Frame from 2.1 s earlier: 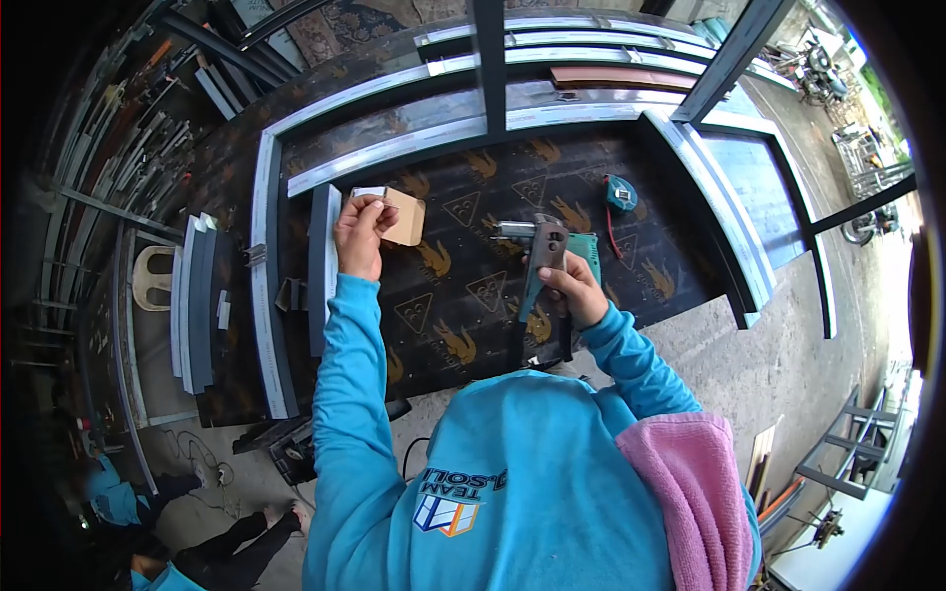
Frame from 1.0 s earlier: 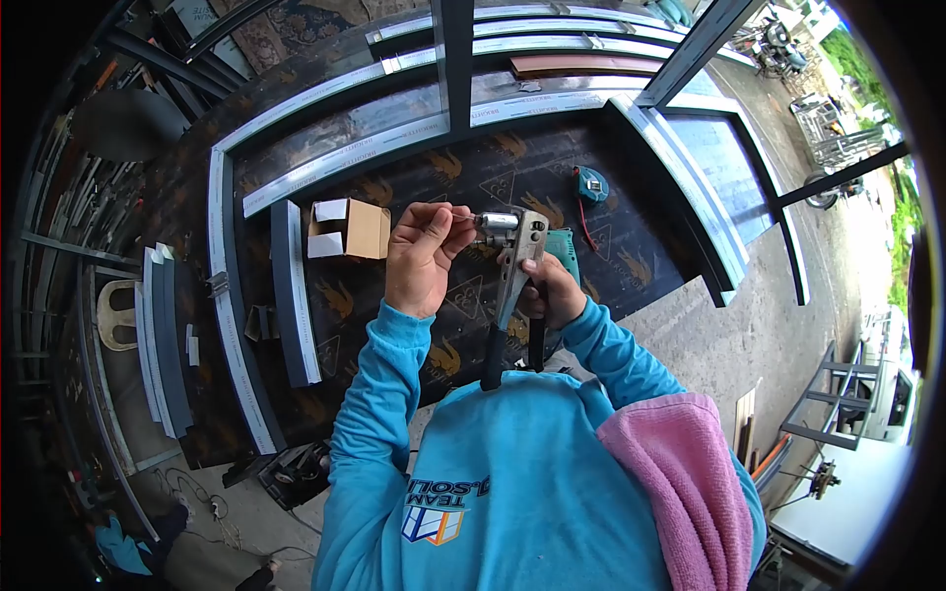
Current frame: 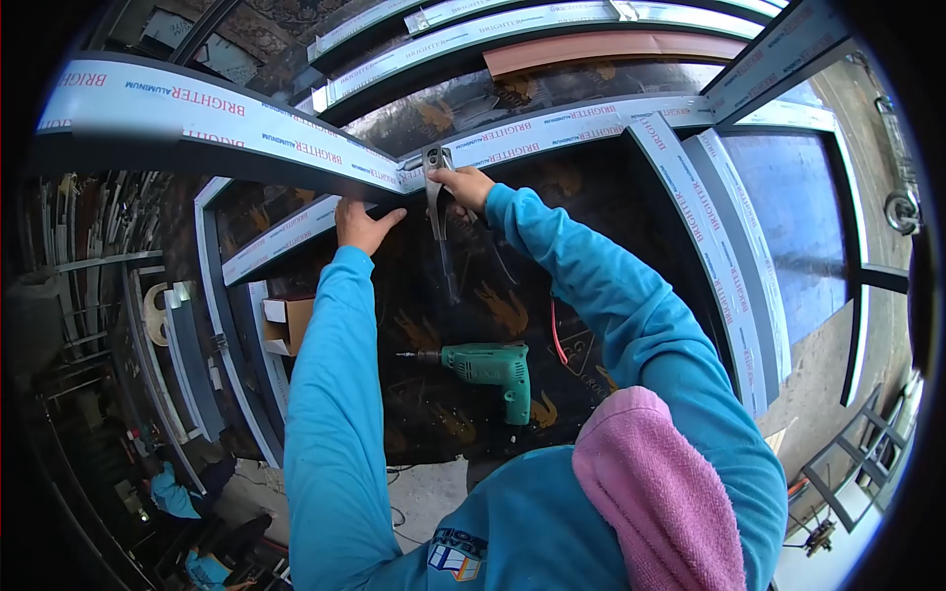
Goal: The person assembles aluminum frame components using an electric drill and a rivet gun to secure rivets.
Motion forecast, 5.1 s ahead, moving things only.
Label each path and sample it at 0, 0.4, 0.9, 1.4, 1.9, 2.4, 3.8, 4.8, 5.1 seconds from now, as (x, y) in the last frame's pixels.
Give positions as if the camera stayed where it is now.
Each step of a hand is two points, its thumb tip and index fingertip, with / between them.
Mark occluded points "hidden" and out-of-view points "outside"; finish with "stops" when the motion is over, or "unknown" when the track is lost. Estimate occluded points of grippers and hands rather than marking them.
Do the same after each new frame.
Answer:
hand rivet gun: (443, 211) (436, 200) (428, 196) (433, 193) (436, 190) (429, 189) (446, 170) (617, 375) (595, 387)
left hand: (394, 204)/(368, 184) (400, 207)/(390, 184) (403, 208)/(398, 188) (402, 207)/(394, 188) (403, 206)/(396, 187) (403, 209)/(391, 188) (404, 209)/(387, 179) (302, 382)/(270, 352) (282, 390)/(250, 372)
right hand: (433, 174)/(438, 198) (430, 169)/(428, 196) (419, 172)/(426, 195) (421, 201)/(415, 216) (446, 215)/(441, 237) (439, 238)/(411, 242) (452, 228)/(436, 210) (588, 425)/(608, 408) (435, 293)/(449, 256)

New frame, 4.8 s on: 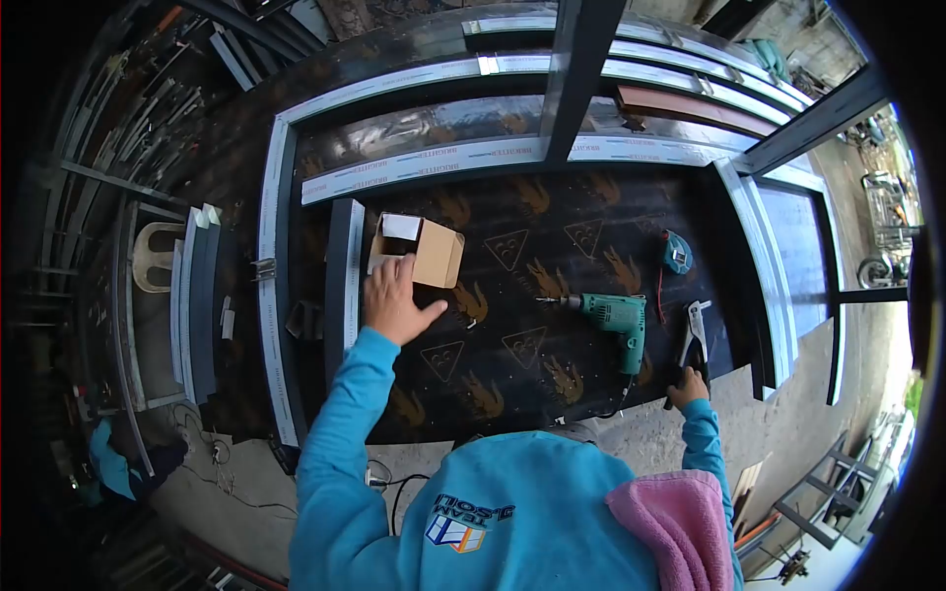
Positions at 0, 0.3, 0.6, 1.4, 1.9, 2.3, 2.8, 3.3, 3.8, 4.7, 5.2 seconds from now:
green electric drill: (616, 315) (616, 315) (616, 315) (616, 315) (616, 315) (603, 315) (536, 265) (464, 229) (443, 181) (455, 179) (456, 181)
small cardboard box: (415, 251) (415, 251) (415, 251) (415, 251) (415, 251) (415, 251) (415, 251) (446, 261) (419, 260) stops
aluminum frame with upright posts: (556, 151) (556, 151) (556, 151) (559, 159) (564, 182) (555, 181) stops
short aluminum tube: (343, 281) (343, 281) (331, 275) hidden hidden (297, 317) stops
left hand: (440, 302)/(415, 255) (386, 319)/(355, 284) (341, 327)/(313, 289) (409, 196)/(398, 156) (417, 202)/(396, 185) (492, 299)/(483, 274) (587, 326)/(498, 265) (452, 252)/(459, 227) (433, 157)/(455, 177) (447, 156)/(468, 177) (449, 159)/(467, 181)
right hand: (675, 382)/(689, 367) (636, 219)/(639, 200) (571, 171)/(583, 140) (572, 151)/(570, 134) (586, 234)/(594, 193) (601, 336)/(594, 291) (523, 262)/(525, 218) (518, 241)/(505, 220) (562, 199)/(553, 185) (553, 192)/(545, 154) (550, 192)/(543, 153)

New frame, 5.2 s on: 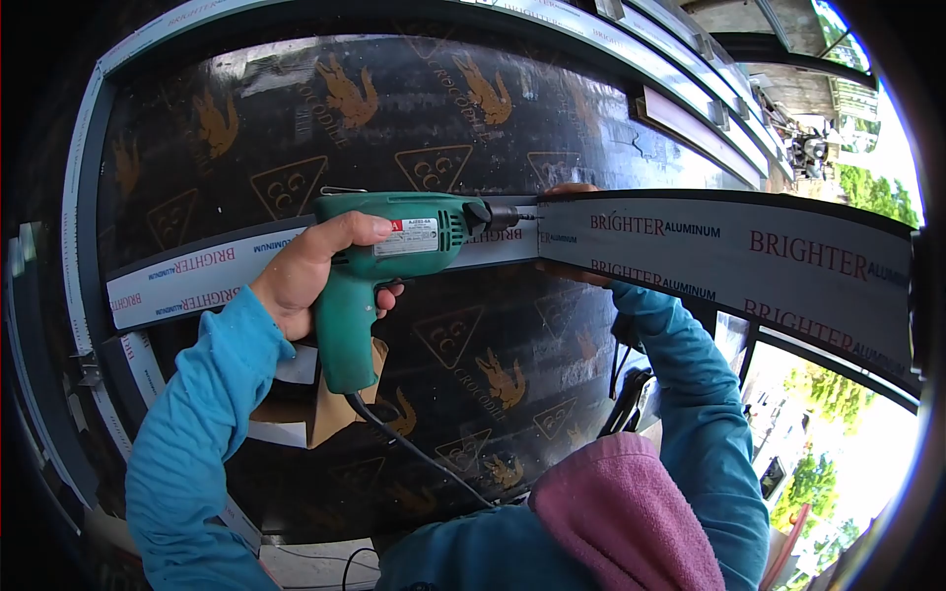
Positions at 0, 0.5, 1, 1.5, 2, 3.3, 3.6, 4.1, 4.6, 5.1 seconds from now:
hand rivet gun: (627, 409) (627, 409) (627, 409) (627, 409) (627, 409) (627, 409) (636, 405) (643, 419) (637, 459) (562, 550)
green electric drill: (384, 247) (382, 238) (385, 234) (386, 235) (381, 240) (490, 444) (495, 418) (477, 415) stops
left hand: (385, 223)/(407, 247) (390, 220)/(408, 245) (393, 217)/(408, 245) (395, 217)/(410, 244) (394, 216)/(412, 240) (495, 451)/(493, 427) (504, 424)/(464, 398) (293, 329)/(290, 310) (293, 403)/(291, 386) outside
right hand: (545, 269)/(554, 199) (548, 265)/(557, 199) (548, 261)/(557, 199) (546, 262)/(558, 199) (543, 261)/(560, 197) (670, 342)/(697, 316) (624, 424)/(648, 406) (614, 432)/(640, 414) (600, 478)/(618, 448) (560, 576)/(548, 555)

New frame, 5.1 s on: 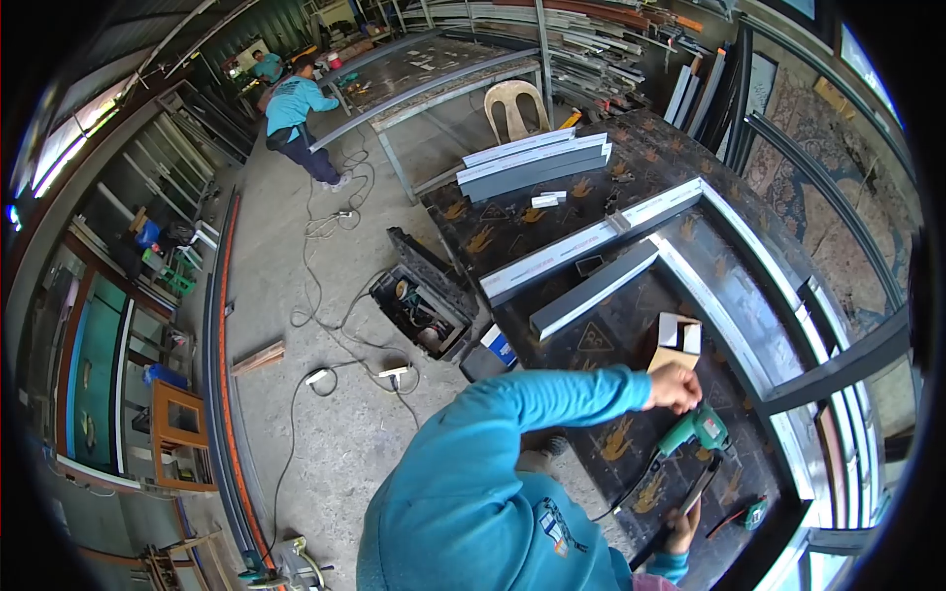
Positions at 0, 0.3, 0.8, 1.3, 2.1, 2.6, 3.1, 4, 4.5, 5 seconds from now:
hand rivet gun: (687, 502) (671, 494) (594, 501) (538, 486) (644, 495) (739, 452) (756, 386) (760, 387) (763, 377) (757, 392)
small blind rivet: (696, 405) (665, 485) (540, 472) (479, 453) (654, 460) (756, 421) (790, 353) hidden hidden hidden
left hand: (696, 404)/(698, 399) (655, 491)/(663, 484) (533, 465)/(535, 463) (482, 447)/(477, 445) (657, 455)/(652, 448) (759, 419)/(759, 408) (774, 358)/(776, 368) (775, 367)/(770, 385) (772, 355)/(764, 373) (779, 384)/(764, 395)
right hand: (676, 513)/(686, 491) (655, 508)/(665, 484) (584, 538)/(591, 503) (539, 512)/(546, 501) (649, 521)/(656, 508) (747, 474)/(749, 465) (764, 392)/(755, 395) (780, 392)/(756, 373) (764, 402)/(753, 404) (766, 400)/(755, 393)

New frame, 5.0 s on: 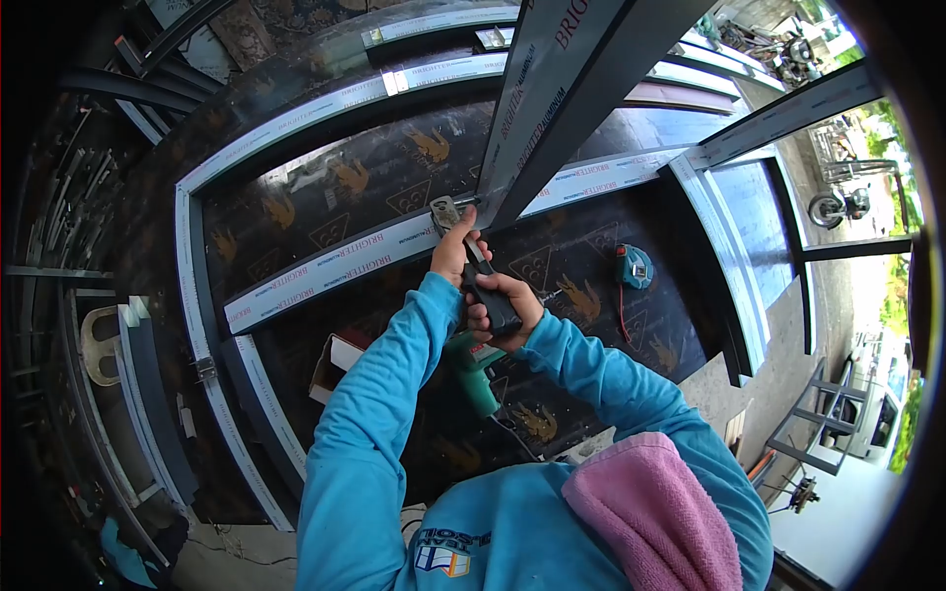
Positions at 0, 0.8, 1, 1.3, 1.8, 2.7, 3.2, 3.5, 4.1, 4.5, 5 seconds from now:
hand rivet gun: (466, 254) (458, 265) (484, 316) (695, 456) (613, 349) (604, 347) stops
green electric drill: (470, 359) (470, 359) (470, 359) (470, 359) (476, 359) (382, 277) (390, 266) stops
left hand: (473, 211)/(477, 235) (451, 226)/(462, 266) (410, 262)/(434, 297) (499, 376)/(474, 326) (480, 387)/(459, 337) (365, 265)/(394, 268) (375, 255)/(402, 261) (374, 256)/(401, 262) (379, 254)/(402, 261) stops
right hand: (486, 277)/(465, 297) (470, 298)/(439, 306) (537, 392)/(504, 363) (730, 483)/(730, 470) (602, 399)/(612, 368) (511, 246)/(517, 229) (499, 234)/(493, 220) (502, 233)/(496, 220) (502, 233)/(489, 208) (491, 227)/(478, 189) (489, 229)/(477, 185)

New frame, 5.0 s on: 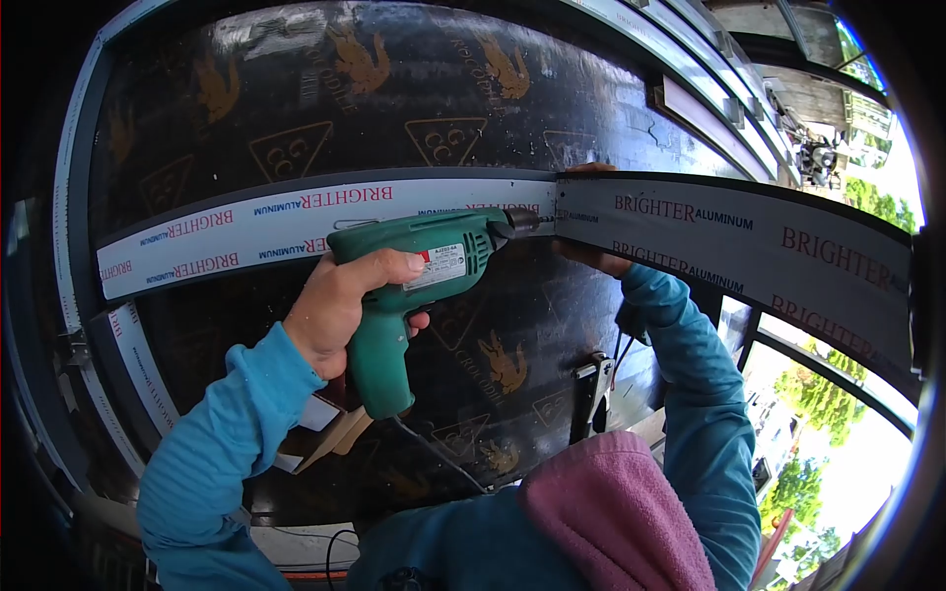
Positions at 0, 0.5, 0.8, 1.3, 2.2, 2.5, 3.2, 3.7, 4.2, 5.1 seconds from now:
hand rivet gun: (597, 399) (597, 399) (597, 399) (597, 399) (582, 515) (590, 562) (525, 544) (475, 574) (437, 590) outside
green electric drill: (409, 267) (450, 277) (462, 412) (503, 423) (487, 408) stops
small cardboard box: (318, 433) (318, 433) (318, 433) (318, 433) (318, 433) (318, 433) (317, 436) (292, 501) outside outside
left hand: (418, 259)/(427, 259) (469, 285)/(459, 259) (467, 419)/(457, 367) (508, 427)/(496, 403) (281, 395)/(277, 378) (279, 441)/(275, 423) (296, 404)/(295, 382) (281, 485)/(276, 475) outside outside
right hand: (561, 244)/(578, 176) (559, 249)/(553, 214) (578, 247)/(576, 213) (587, 425)/(623, 393) (580, 534)/(589, 517) (586, 580)/(594, 569) (511, 564)/(527, 547) (479, 588)/(470, 587) outside outside

